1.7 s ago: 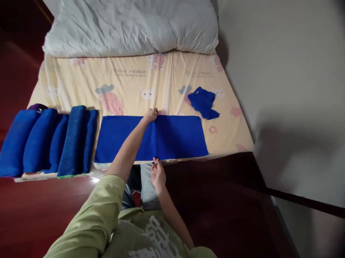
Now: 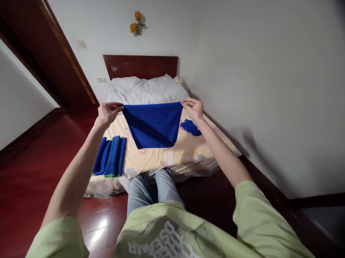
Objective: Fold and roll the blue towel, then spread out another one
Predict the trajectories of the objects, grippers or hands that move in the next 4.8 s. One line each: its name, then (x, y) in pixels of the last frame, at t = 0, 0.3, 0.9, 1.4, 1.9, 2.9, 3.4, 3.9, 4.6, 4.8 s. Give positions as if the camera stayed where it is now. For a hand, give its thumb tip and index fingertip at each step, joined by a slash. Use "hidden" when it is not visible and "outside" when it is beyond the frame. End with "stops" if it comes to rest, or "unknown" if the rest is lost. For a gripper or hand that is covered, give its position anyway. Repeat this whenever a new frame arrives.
blue towel: (154, 125) (157, 138) (156, 149) (152, 130) (152, 151) (153, 158) (153, 157) (154, 157) (153, 151) (153, 150)
left hand: (124, 107)/(122, 105) (126, 129)/(123, 127) (133, 129)/(130, 129) (132, 144)/(132, 143) (138, 166)/(137, 166) (137, 148)/(136, 150) (137, 142)/(137, 143) (141, 142)/(141, 141) (142, 136)/(142, 133) (150, 140)/(148, 136)
right hand: (180, 101)/(181, 102) (184, 120)/(186, 119) (176, 123)/(179, 123) (173, 135)/(175, 136) (169, 159)/(171, 161) (163, 144)/(164, 144) (164, 138)/(164, 139) (162, 138)/(162, 137) (159, 133)/(159, 132) (153, 140)/(153, 136)

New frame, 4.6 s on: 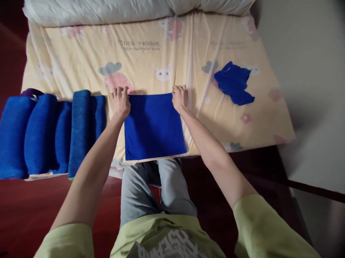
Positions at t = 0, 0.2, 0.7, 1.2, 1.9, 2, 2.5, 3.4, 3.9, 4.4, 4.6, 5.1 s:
left hand: (133, 96)/(132, 88) (148, 106)/(146, 96) (155, 124)/(154, 112) (143, 142)/(140, 128) (141, 160)/(140, 145) (135, 166)/(138, 152) (127, 160)/(133, 150) (128, 153)/(128, 149) (128, 153)/(130, 149) (126, 150)/(128, 151) (126, 150)/(126, 148) (126, 150)/(125, 148)
right hand: (168, 91)/(168, 87) (155, 105)/(155, 95) (154, 122)/(153, 109) (165, 138)/(165, 124) (171, 150)/(170, 137) (176, 159)/(172, 147) (185, 153)/(177, 145) (187, 147)/(182, 144) (187, 148)/(181, 143) (184, 145)/(184, 147) (185, 145)/(184, 146) (184, 145)/(184, 144)

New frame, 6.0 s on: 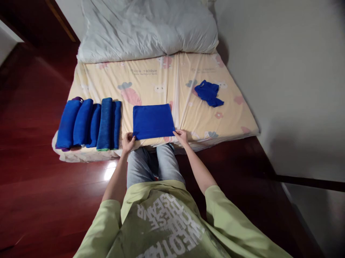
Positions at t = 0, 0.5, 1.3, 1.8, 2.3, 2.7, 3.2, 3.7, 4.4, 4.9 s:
left hand: (135, 136)/(133, 134) (135, 138)/(132, 130) (144, 140)/(145, 132) (139, 140)/(143, 133) (135, 147)/(141, 138) (133, 144)/(138, 138) (134, 141)/(135, 137) (134, 138)/(133, 141) stops
right hand: (173, 131)/(174, 132) (174, 131)/(175, 125) (167, 138)/(163, 130) (173, 135)/(168, 130) (174, 141)/(167, 135) (176, 138)/(170, 133) (176, 137)/(171, 132) (173, 133)/(175, 136) stops

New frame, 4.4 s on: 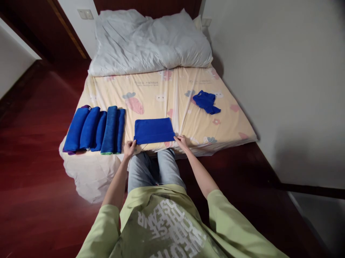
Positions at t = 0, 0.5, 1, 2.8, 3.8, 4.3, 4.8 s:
right hand: (174, 136)/(176, 141) (174, 137)/(175, 140) (173, 138)/(175, 140) (174, 139)/(172, 135) (172, 136)/(174, 141) (172, 137)/(173, 134) (171, 141)/(166, 134)

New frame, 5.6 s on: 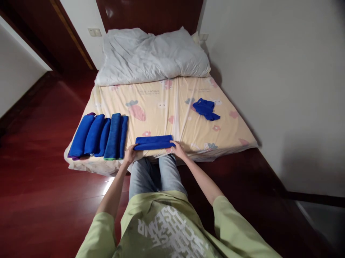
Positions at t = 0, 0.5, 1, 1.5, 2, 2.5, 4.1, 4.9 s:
blue towel: (154, 143) (154, 139) (154, 139) (155, 139) (136, 141) (106, 138) stops
blue towel with white tag: (205, 109) (205, 109) (205, 109) (205, 109) (205, 109) (205, 109) (205, 109) (178, 141)
left hand: (136, 150)/(138, 144) (137, 138)/(135, 138) (137, 138)/(136, 136) (140, 142)/(144, 138) (124, 159)/(130, 153) (107, 159)/(109, 149) (146, 172)/(145, 171) (150, 177)/(151, 170)
right hand: (173, 146)/(169, 141) (170, 136)/(171, 136) (170, 135)/(171, 135) (169, 141)/(165, 138) (149, 127)/(146, 127) (108, 119)/(106, 121) unknown

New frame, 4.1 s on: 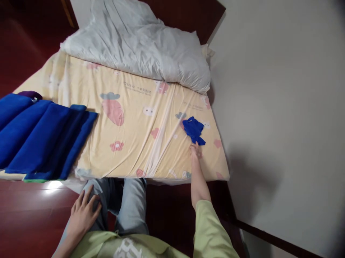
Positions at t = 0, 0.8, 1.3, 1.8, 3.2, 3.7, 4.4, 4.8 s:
blue towel with white tag: (194, 130) (154, 165) (142, 179) (141, 182) (135, 192) (125, 196) (91, 210) (98, 209)
left hand: (98, 203)/(98, 199) (100, 220)/(105, 207) (100, 229)/(110, 216) (91, 240)/(99, 233) outside outside outside outside

